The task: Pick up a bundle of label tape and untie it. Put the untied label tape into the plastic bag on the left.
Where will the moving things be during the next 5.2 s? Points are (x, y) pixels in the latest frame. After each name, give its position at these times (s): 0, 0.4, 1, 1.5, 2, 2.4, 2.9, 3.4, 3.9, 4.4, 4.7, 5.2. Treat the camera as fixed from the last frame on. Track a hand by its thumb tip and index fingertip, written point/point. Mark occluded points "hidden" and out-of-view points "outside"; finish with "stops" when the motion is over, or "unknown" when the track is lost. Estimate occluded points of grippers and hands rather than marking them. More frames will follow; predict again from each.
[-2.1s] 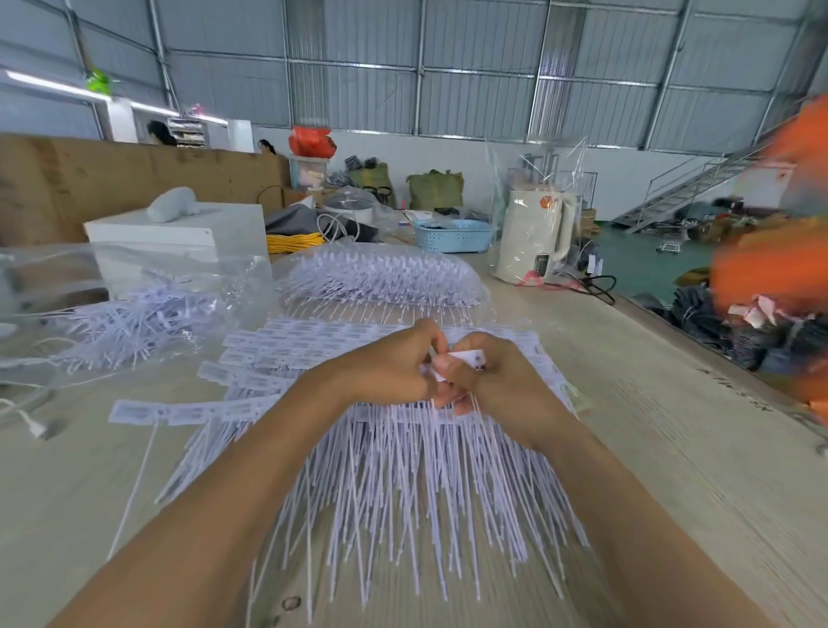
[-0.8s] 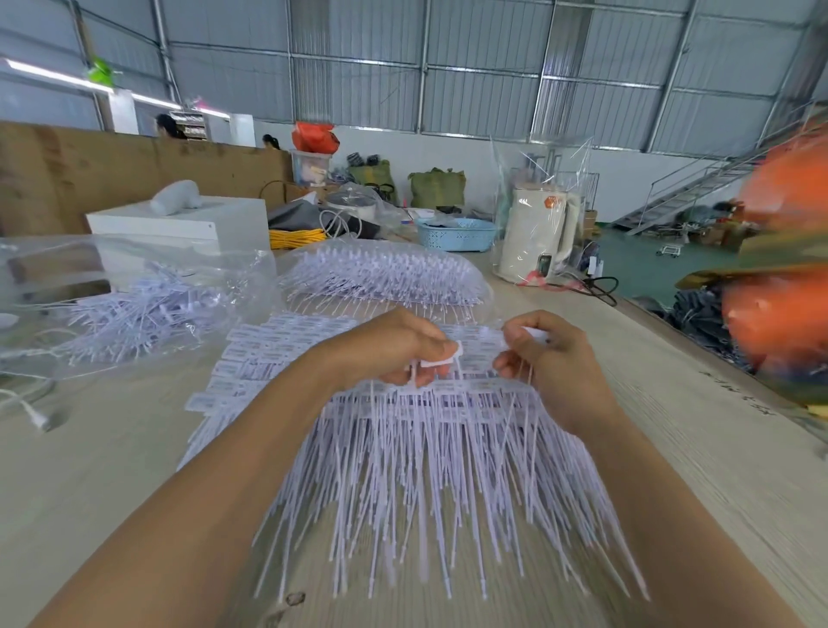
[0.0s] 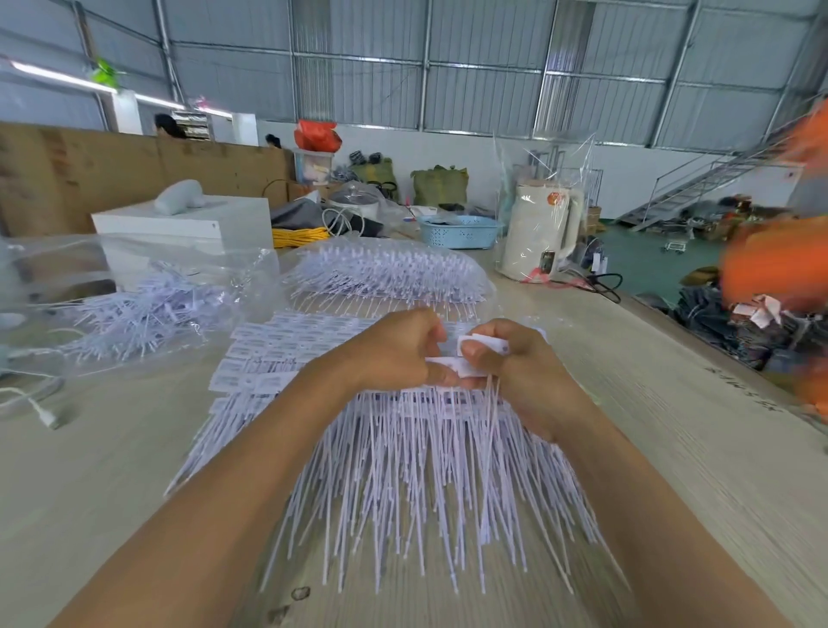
white plastic label tie bundle: (468, 361) (461, 360) (477, 341) (499, 302) (385, 328) (185, 300) (153, 291) hidden hidden hidden hidden hidden
white plastic label tie bundle: hidden hidden hidden hidden hidden hidden hidden hidden (426, 399) (420, 389) (438, 365) (455, 360)
left hand: (457, 378)/(453, 349) (454, 372)/(439, 379) (448, 352)/(439, 381) (487, 308)/(484, 323) (358, 358)/(370, 375) (160, 344)/(171, 360) (129, 313)/(129, 312) (170, 317)/(164, 304) (414, 388)/(409, 382) (416, 400)/(400, 389) (436, 378)/(441, 364) (450, 352)/(449, 370)
right hand: (460, 344)/(464, 348) (456, 361)/(456, 355) (479, 339)/(468, 334) (479, 273)/(469, 272) (379, 301)/(375, 312) (170, 315)/(189, 299) (220, 369)/(205, 365) (289, 363)/(274, 358) (448, 380)/(442, 380) (437, 385)/(433, 382) (446, 361)/(451, 368) (460, 355)/(462, 361)

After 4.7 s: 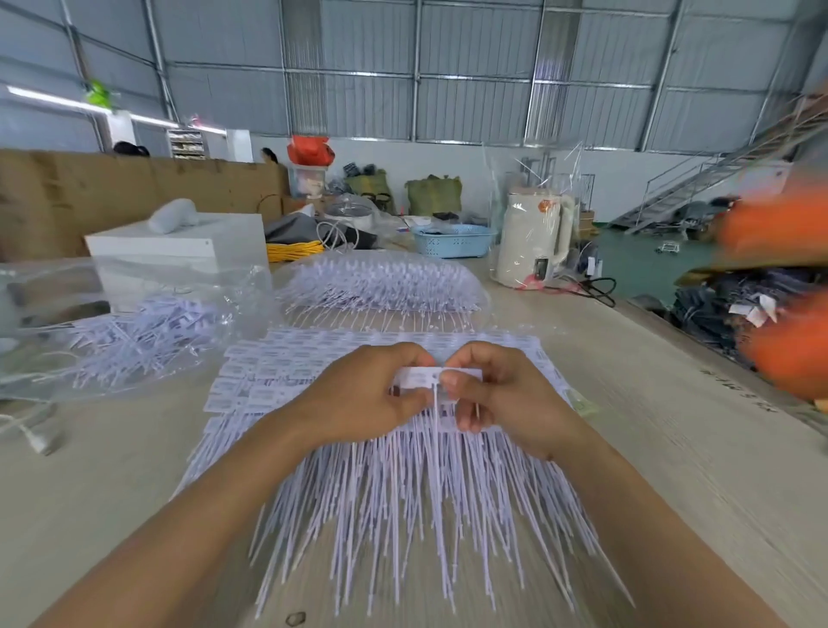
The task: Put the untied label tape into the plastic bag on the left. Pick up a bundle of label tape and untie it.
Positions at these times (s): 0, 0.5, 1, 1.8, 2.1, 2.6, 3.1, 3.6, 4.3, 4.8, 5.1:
white plastic label tie bundle: (433, 379) (451, 374) (442, 382) (452, 383) (450, 384) (444, 370) (434, 373) (445, 368) (448, 364) (425, 375) (426, 374)
left hand: (432, 393)/(436, 379) (446, 365)/(445, 384) (435, 381)/(448, 391) (446, 391)/(439, 387) (449, 372)/(434, 402) (447, 363)/(436, 384) (419, 375)/(437, 388) (444, 383)/(432, 357) (445, 366)/(427, 396) (444, 365)/(400, 385) (401, 396)/(420, 398)
right hand: (442, 375)/(446, 382) (455, 368)/(458, 375) (486, 341)/(487, 347) (453, 381)/(444, 366) (449, 381)/(438, 377) (453, 363)/(445, 374) (486, 346)/(489, 350) (443, 366)/(443, 371) (449, 362)/(439, 365) (501, 341)/(493, 343) (460, 354)/(456, 357)

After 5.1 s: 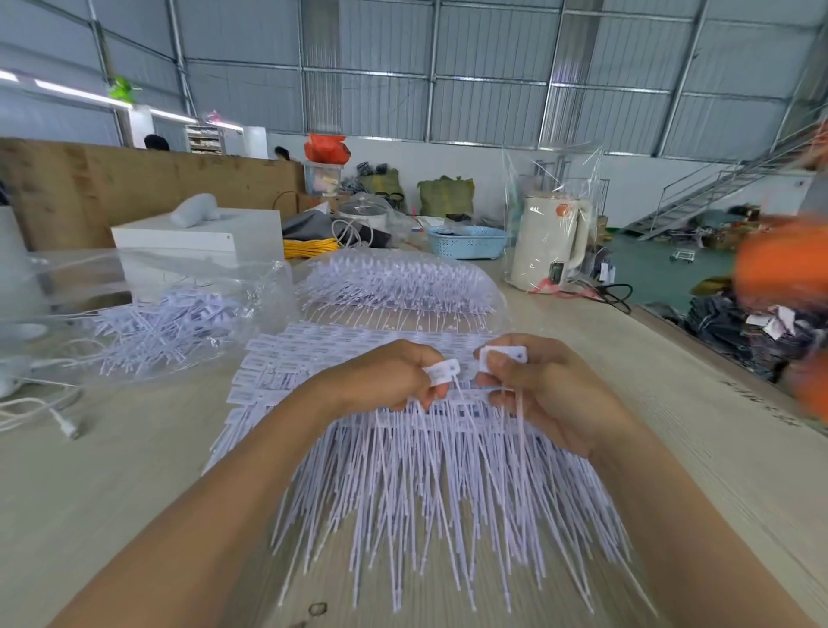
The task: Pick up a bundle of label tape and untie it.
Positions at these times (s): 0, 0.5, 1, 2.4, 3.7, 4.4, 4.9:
white plastic label tie bundle: (446, 373) (459, 369) (461, 367) (463, 365) (460, 319) (442, 282) (369, 332)
left hand: (420, 394)/(440, 397) (461, 390)/(445, 376) (460, 361)/(454, 379) (457, 353)/(459, 361) (440, 312)/(441, 298) (429, 279)/(398, 260) (348, 367)/(371, 383)
right hand: (481, 355)/(477, 357) (466, 362)/(466, 370) (466, 364)/(458, 365) (467, 362)/(462, 368) (456, 307)/(448, 308) (435, 271)/(435, 260) (356, 298)/(352, 302)

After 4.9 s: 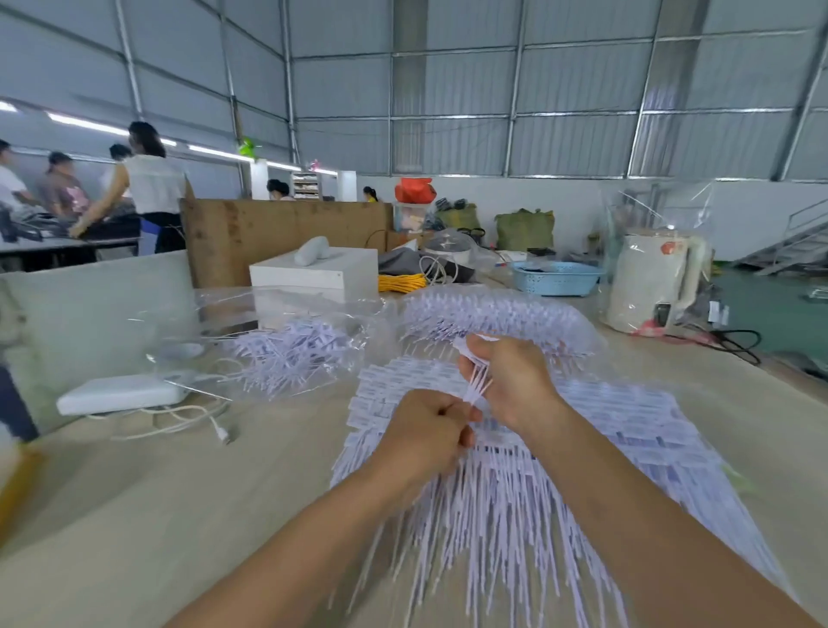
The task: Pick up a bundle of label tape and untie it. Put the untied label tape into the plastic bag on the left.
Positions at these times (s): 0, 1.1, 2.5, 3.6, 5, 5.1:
white plastic label tie bundle: (476, 373) (295, 336) hidden hidden hidden hidden
white plastic label tie bundle: hidden hidden (618, 430) (664, 419) (643, 420) (653, 431)
left hand: (457, 406)/(480, 423) (288, 364)/(283, 355) (589, 430)/(573, 421) (668, 419)/(678, 432) (614, 435)/(658, 426) (624, 441)/(647, 421)
right hand: (462, 339)/(458, 343) (392, 396)/(380, 395) (650, 446)/(659, 438) (674, 409)/(688, 429) (681, 398)/(687, 409) (659, 404)/(664, 416)

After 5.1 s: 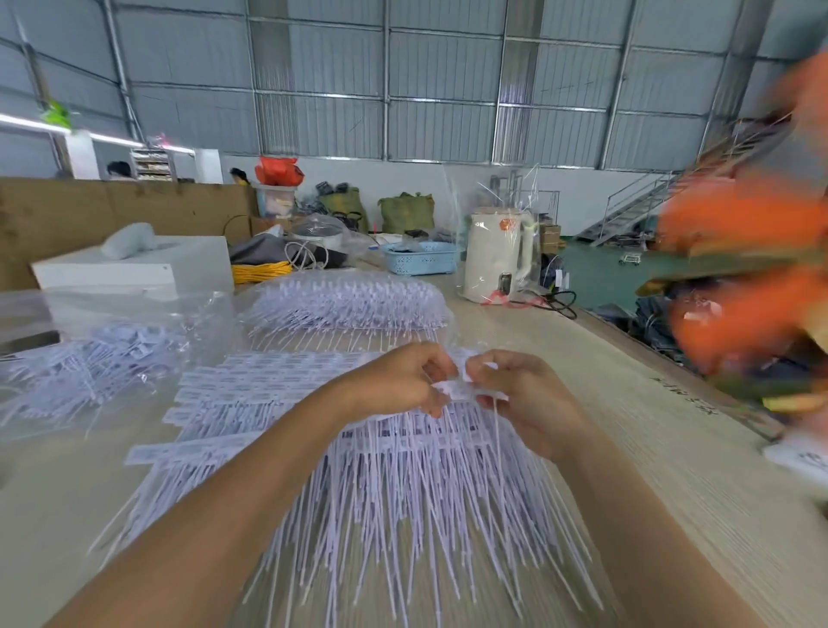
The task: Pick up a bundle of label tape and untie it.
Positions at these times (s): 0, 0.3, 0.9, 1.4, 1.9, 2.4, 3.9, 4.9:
white plastic label tie bundle: (462, 390) (458, 384) (450, 392) (425, 396) (424, 403) (422, 398) (420, 394) (420, 382)
left hand: (442, 403)/(458, 382) (451, 398)/(442, 376) (446, 383)/(430, 410) (430, 388)/(396, 399) (407, 424)/(417, 418) (417, 397)/(405, 426) (433, 413)/(423, 392) (414, 383)/(395, 396)
right hand: (465, 365)/(467, 375) (449, 385)/(456, 388) (448, 384)/(451, 396) (474, 376)/(474, 386) (432, 381)/(427, 393) (422, 391)/(419, 388) (408, 393)/(415, 402) (436, 373)/(428, 373)

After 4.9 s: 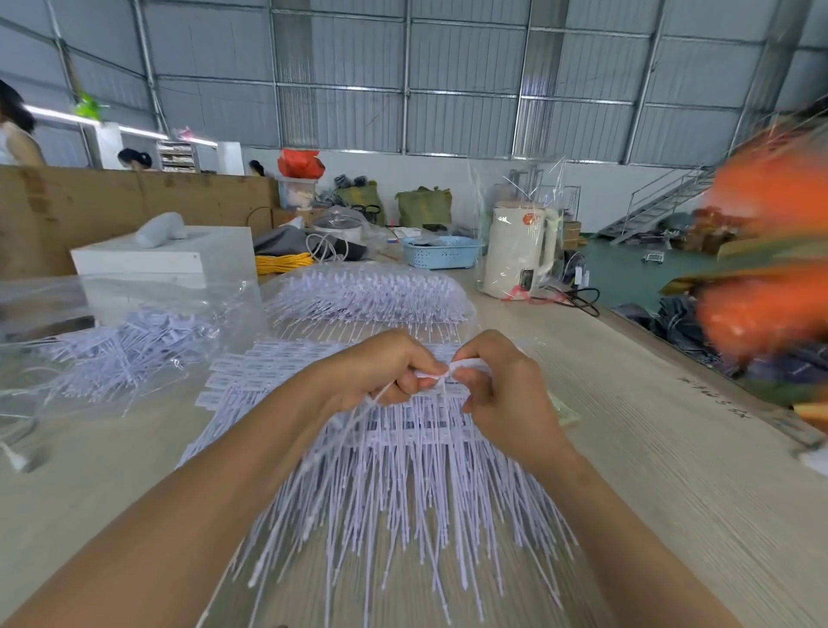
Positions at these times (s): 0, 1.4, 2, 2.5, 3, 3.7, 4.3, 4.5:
white plastic label tie bundle: (449, 372) (457, 379) (460, 373) (524, 344) (497, 348) (403, 335) (197, 336) (104, 347)
left hand: (442, 373)/(425, 384) (451, 383)/(448, 391) (436, 381)/(432, 395) (428, 354)/(415, 377) (442, 390)/(442, 395) (414, 374)/(425, 385) (181, 368)/(194, 386) (91, 363)/(102, 377)
right hand: (464, 364)/(457, 364) (453, 374)/(452, 377) (462, 375)/(456, 376) (503, 340)/(506, 343) (478, 326)/(469, 321) (397, 336)/(383, 338) (204, 376)/(232, 342) (163, 401)/(173, 370)

